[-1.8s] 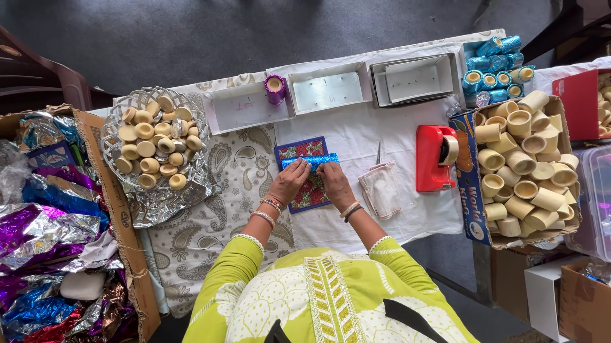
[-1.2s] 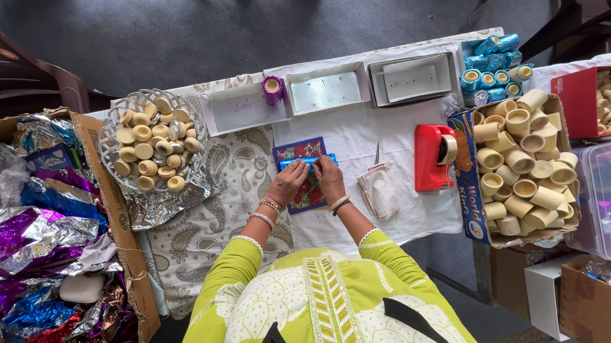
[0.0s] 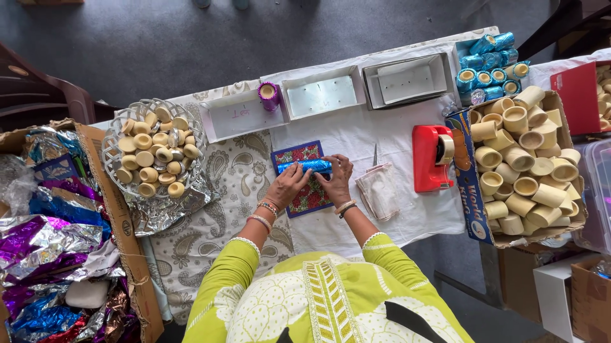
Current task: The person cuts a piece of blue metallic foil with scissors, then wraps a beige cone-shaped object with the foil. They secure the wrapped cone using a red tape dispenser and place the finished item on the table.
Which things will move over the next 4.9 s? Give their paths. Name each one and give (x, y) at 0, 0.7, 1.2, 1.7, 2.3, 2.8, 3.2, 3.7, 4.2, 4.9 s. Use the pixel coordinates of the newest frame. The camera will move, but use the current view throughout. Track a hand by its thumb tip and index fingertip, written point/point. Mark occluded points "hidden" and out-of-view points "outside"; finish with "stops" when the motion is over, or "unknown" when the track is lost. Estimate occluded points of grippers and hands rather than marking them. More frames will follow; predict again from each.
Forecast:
right hand: (317, 174)/(324, 159) (315, 176)/(333, 154) (317, 182)/(318, 165) (316, 182)/(321, 169) (311, 178)/(317, 167) (311, 177)/(313, 167) (313, 174)/(312, 163) (313, 176)/(309, 163) (312, 174)/(312, 169) (314, 174)/(310, 164)

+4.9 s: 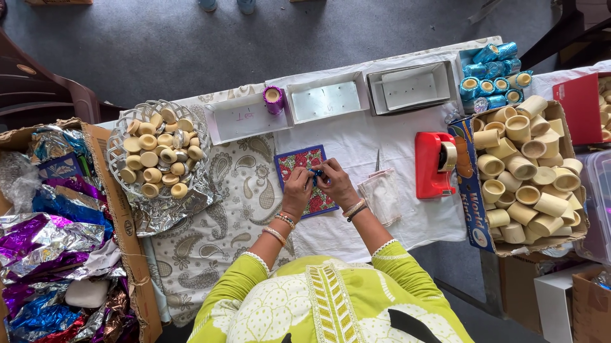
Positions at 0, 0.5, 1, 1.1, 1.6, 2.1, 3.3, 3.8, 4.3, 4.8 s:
piece of clear tape: hidden hidden hidden hidden hidden (459, 188) (456, 180) (444, 194) (440, 197) (341, 187)
left hand: (311, 178)/(311, 173) (313, 178)/(310, 175) (310, 191)/(313, 176) (306, 189)/(311, 174) (313, 192)/(315, 175) (318, 189)/(315, 176) (317, 182)/(315, 175) stops
right hand: (318, 176)/(315, 166) (317, 176)/(317, 172) (328, 188)/(317, 173) (329, 187)/(317, 172) (331, 184)/(328, 176) (461, 195)/(468, 191) (455, 188)/(456, 187) (449, 195)/(449, 195) (439, 197)/(440, 197) (346, 186)/(345, 187)

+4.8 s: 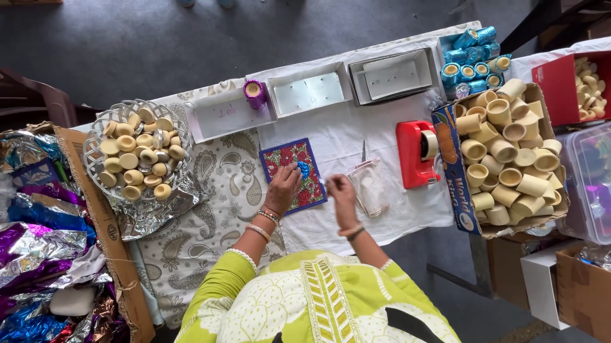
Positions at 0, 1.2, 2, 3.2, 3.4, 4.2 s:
piece of clear tape: (326, 181) (307, 171) (304, 167) hidden hidden hidden
right hand: (331, 180)/(330, 180) (310, 170)/(314, 168) (309, 168)/(312, 167) (310, 171)/(312, 172) (309, 172)/(312, 172) (306, 172)/(315, 167)

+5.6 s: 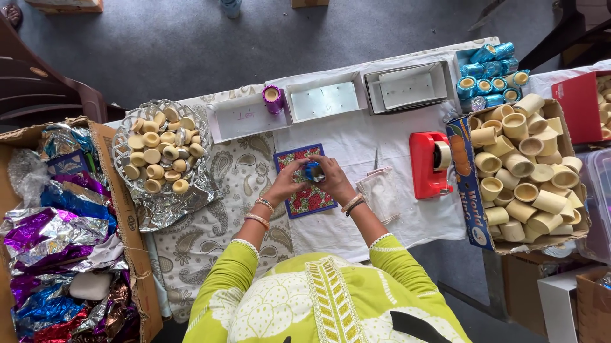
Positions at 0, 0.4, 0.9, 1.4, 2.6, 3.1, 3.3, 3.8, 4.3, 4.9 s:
left hand: (308, 185)/(308, 159) (309, 181)/(312, 164) (309, 175)/(307, 169) (306, 174)/(306, 168) (307, 181)/(311, 174) (306, 184)/(310, 177) (301, 167)/(300, 156) (304, 174)/(309, 166) stops
right hand: (310, 183)/(311, 155) (325, 178)/(320, 164) (320, 176)/(316, 169) (314, 175)/(315, 166) (322, 179)/(317, 169) (321, 178)/(316, 173) (323, 179)/(316, 174) (319, 180)/(314, 173) (319, 181)/(314, 169) (312, 166)/(312, 163)

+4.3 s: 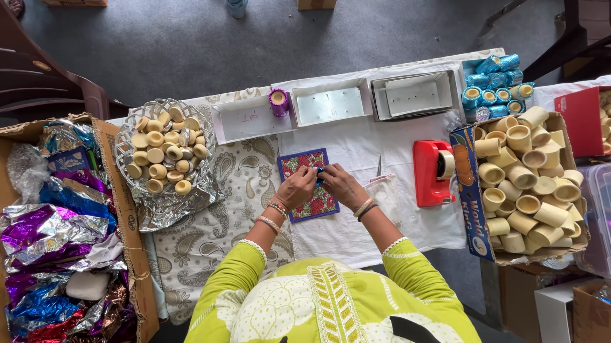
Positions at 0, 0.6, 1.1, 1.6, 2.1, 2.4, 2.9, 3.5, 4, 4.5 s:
left hand: (313, 181)/(314, 170) (312, 181)/(313, 173) (311, 169)/(307, 165) (313, 169)/(309, 167) (315, 169)/(310, 168) (315, 169)/(311, 168) (315, 169)/(310, 167) (307, 187)/(314, 177) (313, 189)/(315, 178) (305, 187)/(316, 179)
right hand: (325, 185)/(320, 173) (318, 170)/(319, 167) (319, 170)/(321, 168) (321, 184)/(323, 174) (318, 181)/(320, 175) (319, 180)/(323, 171) (322, 186)/(317, 178) (321, 186)/(316, 173) (319, 185)/(317, 170) (437, 184)/(438, 182)

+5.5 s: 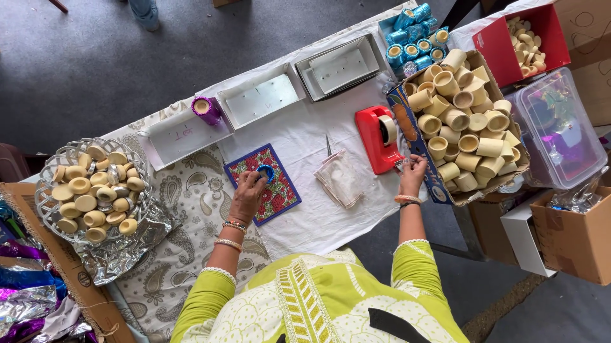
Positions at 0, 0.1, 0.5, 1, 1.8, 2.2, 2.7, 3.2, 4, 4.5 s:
piece of clear tape: (404, 151) (404, 154) (400, 169) (290, 177) hidden hidden hidden hidden hidden hidden
right hand: (404, 158)/(412, 155) (406, 161)/(412, 159) (397, 169)/(398, 170) (293, 179)/(293, 177) (270, 179)/(268, 170) (272, 179)/(265, 171) (275, 185)/(275, 181) (274, 186)/(271, 180) (271, 170)/(269, 165) (270, 173)/(270, 168)

